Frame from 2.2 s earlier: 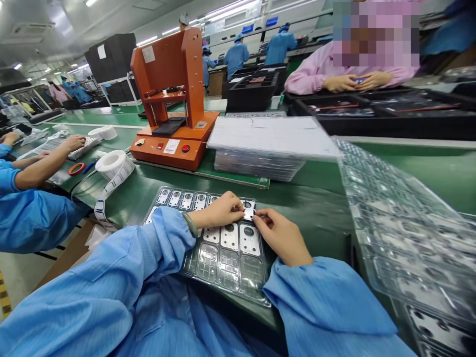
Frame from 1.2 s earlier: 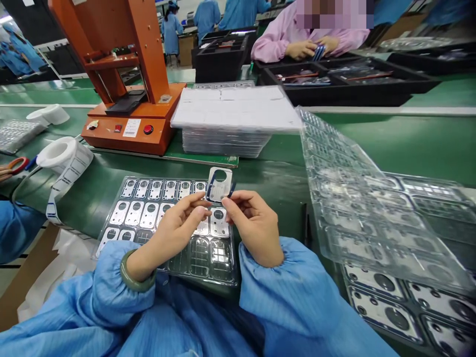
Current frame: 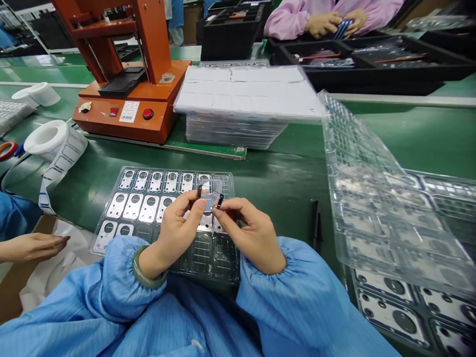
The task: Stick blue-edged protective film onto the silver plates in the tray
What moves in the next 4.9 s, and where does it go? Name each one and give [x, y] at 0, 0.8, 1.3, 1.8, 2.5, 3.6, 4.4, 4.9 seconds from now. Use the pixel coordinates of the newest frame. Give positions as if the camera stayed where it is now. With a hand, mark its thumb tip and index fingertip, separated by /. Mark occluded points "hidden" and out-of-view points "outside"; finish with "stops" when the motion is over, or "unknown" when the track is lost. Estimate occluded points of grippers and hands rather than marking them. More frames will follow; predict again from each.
silver plate with blue-edged film: [209, 199] [202, 205] [199, 209] [199, 211] [201, 211] [195, 219] [212, 233] [211, 234]
left hand: [203, 202]/[208, 195] [193, 197]/[200, 192] [188, 198]/[198, 195] [183, 201]/[197, 195] [188, 196]/[197, 194] [191, 196]/[190, 209] [207, 210]/[206, 223] [207, 211]/[207, 224]
right hand: [215, 211]/[216, 211] [211, 217]/[211, 216] [208, 220]/[209, 219] [208, 220]/[210, 220] [215, 223]/[210, 216] [203, 224]/[207, 236] [213, 214]/[217, 228] [216, 212]/[216, 226]

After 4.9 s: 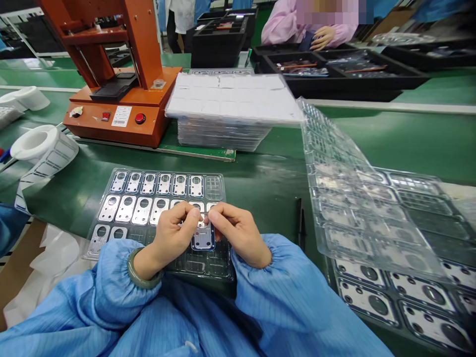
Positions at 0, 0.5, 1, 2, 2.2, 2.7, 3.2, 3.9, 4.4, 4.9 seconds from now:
silver plate with blue-edged film: [203, 232] [203, 233] [205, 232] [201, 218] [192, 207] [197, 206] [198, 204] [205, 195] [200, 193] [193, 190]
left hand: [199, 210]/[199, 223] [198, 211]/[199, 224] [197, 209]/[197, 222] [187, 205]/[188, 213] [176, 197]/[179, 204] [179, 195]/[183, 204] [178, 195]/[184, 201] [205, 207]/[197, 218] [200, 201]/[190, 218] [197, 200]/[191, 216]
right hand: [207, 211]/[208, 225] [210, 210]/[212, 225] [210, 208]/[212, 222] [210, 207]/[211, 223] [205, 216]/[207, 227] [207, 217]/[209, 225] [208, 216]/[209, 224] [209, 212]/[214, 218] [210, 205]/[215, 215] [216, 194]/[218, 208]

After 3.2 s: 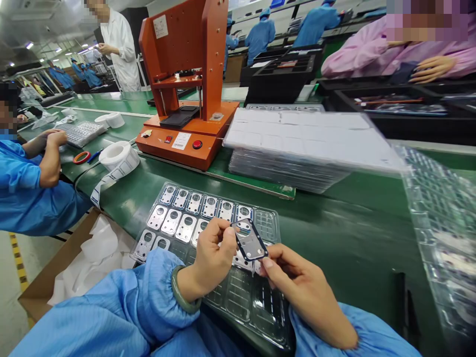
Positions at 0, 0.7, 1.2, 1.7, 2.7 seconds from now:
silver plate with blue-edged film: [249, 241] [258, 233] [252, 229] [243, 224] [254, 222]
left hand: [231, 226]/[233, 233] [260, 246]/[247, 256] [252, 239]/[237, 253] [247, 236]/[237, 251] [251, 247]/[251, 259]
right hand: [260, 258]/[259, 267] [264, 254]/[266, 262] [265, 246]/[267, 260] [274, 237]/[272, 252] [255, 241]/[253, 222]

